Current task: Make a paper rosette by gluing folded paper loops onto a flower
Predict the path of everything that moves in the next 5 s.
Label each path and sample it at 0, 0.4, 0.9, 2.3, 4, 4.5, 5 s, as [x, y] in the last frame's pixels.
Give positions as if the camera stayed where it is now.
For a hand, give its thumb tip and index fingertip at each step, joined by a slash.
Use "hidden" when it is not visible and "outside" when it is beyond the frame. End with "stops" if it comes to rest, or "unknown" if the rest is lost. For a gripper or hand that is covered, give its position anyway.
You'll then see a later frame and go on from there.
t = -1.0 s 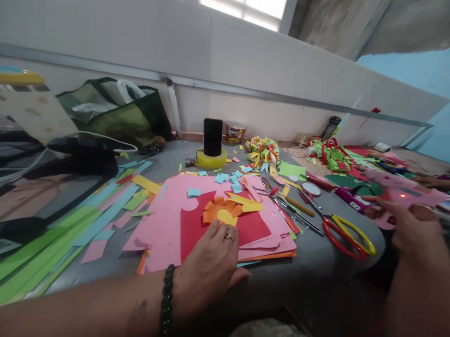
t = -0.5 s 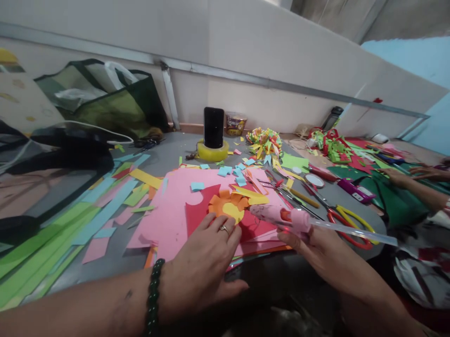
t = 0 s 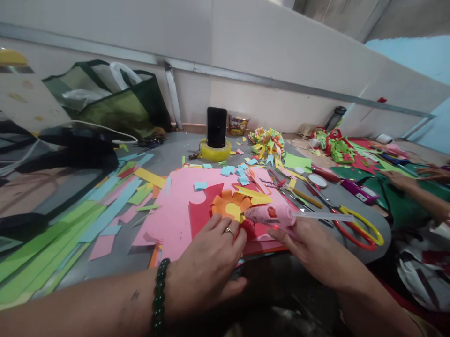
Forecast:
pink hot glue gun: [276, 215] [275, 216] [274, 210] [278, 196] [358, 190] stops
pink paper ribbon tail: [257, 181] [257, 181] [257, 181] [257, 181] [257, 181] [257, 181] [269, 161]
left hand: [247, 280]/[241, 240] [246, 275]/[241, 240] [246, 276]/[241, 240] [246, 276]/[240, 239] [244, 274]/[242, 238] [246, 275]/[242, 239] [248, 227]/[244, 215]
right hand: [270, 223]/[274, 244] [269, 222]/[271, 243] [265, 219]/[264, 237] [267, 210]/[262, 217] [361, 192]/[372, 202] [256, 187]/[271, 191] [279, 159]/[277, 160]

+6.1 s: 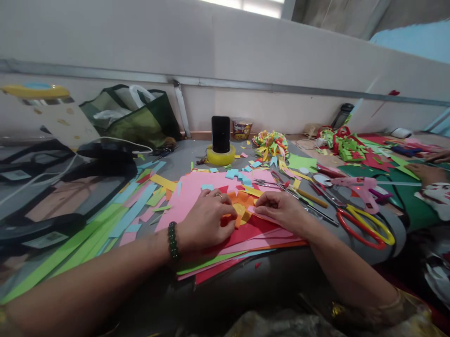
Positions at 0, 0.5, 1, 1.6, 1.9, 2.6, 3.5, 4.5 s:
left hand: [232, 220]/[235, 222] [236, 222]/[233, 226] [235, 223]/[231, 229] [236, 224]/[232, 229] [235, 226]/[231, 228] [232, 230]/[241, 212] [234, 230]/[234, 221] [235, 229]/[233, 224]
right hand: [251, 210]/[254, 213] [251, 208]/[249, 213] [253, 206]/[249, 209] [251, 214]/[242, 215] [267, 203]/[252, 208] [256, 217]/[244, 213] [249, 215]/[244, 218] [252, 209]/[248, 213]

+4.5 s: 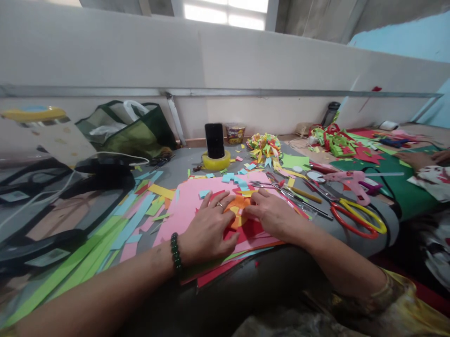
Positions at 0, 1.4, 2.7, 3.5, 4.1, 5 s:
pink hot glue gun: [352, 180] [300, 221] [266, 221] [267, 217] [273, 224] [368, 174]
left hand: [234, 232]/[232, 227] [230, 236]/[228, 228] [225, 234]/[225, 235] stops
right hand: [250, 211]/[246, 215] [287, 231]/[298, 252] [259, 230]/[267, 247] [261, 227]/[277, 246] [264, 233]/[283, 251] [346, 178]/[364, 187]

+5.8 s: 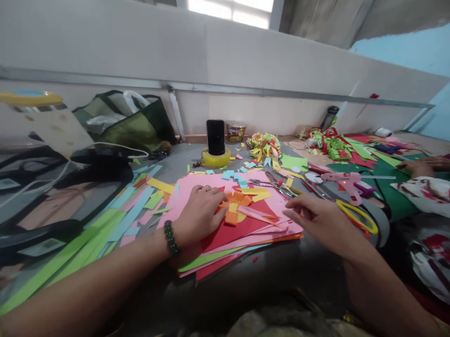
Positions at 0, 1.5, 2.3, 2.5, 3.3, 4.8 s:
yellow paper ribbon tail: [253, 192] [244, 205] [249, 216] [248, 219] [247, 221] [252, 224]
left hand: [224, 205]/[225, 207] [241, 212]/[240, 213] [220, 216]/[225, 223] [221, 217]/[226, 224] [224, 218]/[236, 223] [221, 216]/[242, 215]
right hand: [283, 207]/[284, 212] [240, 201]/[226, 188] [253, 214]/[248, 192] [251, 217]/[246, 192] [252, 221]/[242, 194] [270, 216]/[254, 213]

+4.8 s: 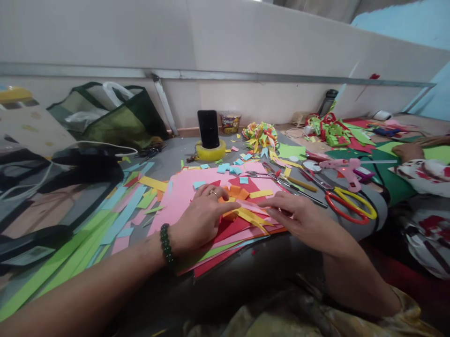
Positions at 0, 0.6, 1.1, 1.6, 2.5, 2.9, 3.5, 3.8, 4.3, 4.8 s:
orange paper flower rosette: [233, 200] [233, 200] [233, 201] [233, 202] [232, 200] [234, 201] [225, 200] [228, 181] [211, 174] [193, 157]
pink paper ribbon tail: [253, 207] [253, 207] [253, 207] hidden hidden hidden hidden [253, 200] [234, 192] [216, 175]
yellow paper ribbon tail: [250, 217] [248, 218] [250, 217] [249, 218] [248, 218] [251, 219] [251, 221] [242, 208] [225, 201] [206, 184]
left hand: [218, 212]/[240, 209] [220, 214]/[225, 216] [219, 213]/[225, 216] [218, 213]/[225, 214] [220, 214]/[224, 217] [220, 216]/[225, 216] [205, 192]/[216, 183] [226, 187]/[220, 172] [216, 187]/[214, 177] [197, 169]/[194, 159]
right hand: [267, 209]/[251, 206] [244, 213]/[233, 217] [275, 187]/[253, 186] [244, 210]/[236, 212] [240, 210]/[236, 214] [242, 210]/[235, 216] [234, 192]/[229, 185] [236, 173]/[233, 163] [226, 186]/[221, 165] [237, 176]/[231, 169]

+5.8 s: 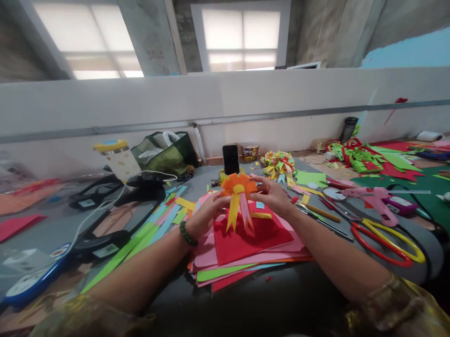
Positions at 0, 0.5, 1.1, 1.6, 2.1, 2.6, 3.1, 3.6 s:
orange paper flower rosette: [238, 187] [230, 191] [235, 196] [236, 198] [232, 195] [166, 159] [202, 172] [240, 210]
pink paper ribbon tail: [246, 213] [240, 217] [240, 223] [242, 226] [241, 224] [181, 168] [214, 191] [248, 237]
yellow paper ribbon tail: [233, 212] [227, 219] [227, 223] [228, 225] [226, 224] [172, 178] [201, 197] [234, 237]
short yellow paper strip: [262, 215] [262, 215] [262, 215] [262, 215] [262, 215] [266, 226] [289, 184] [278, 189]
left hand: [236, 201]/[232, 198] [233, 204]/[233, 201] [238, 208]/[235, 206] [242, 210]/[236, 206] [237, 207]/[230, 199] [171, 169]/[169, 166] [209, 180]/[201, 184] [242, 220]/[237, 212]
right hand: [247, 197]/[245, 182] [241, 216]/[243, 211] [256, 185]/[253, 178] [246, 201]/[243, 184] [262, 220]/[257, 211] [268, 227]/[265, 227] [291, 187]/[288, 184] [281, 195]/[277, 194]

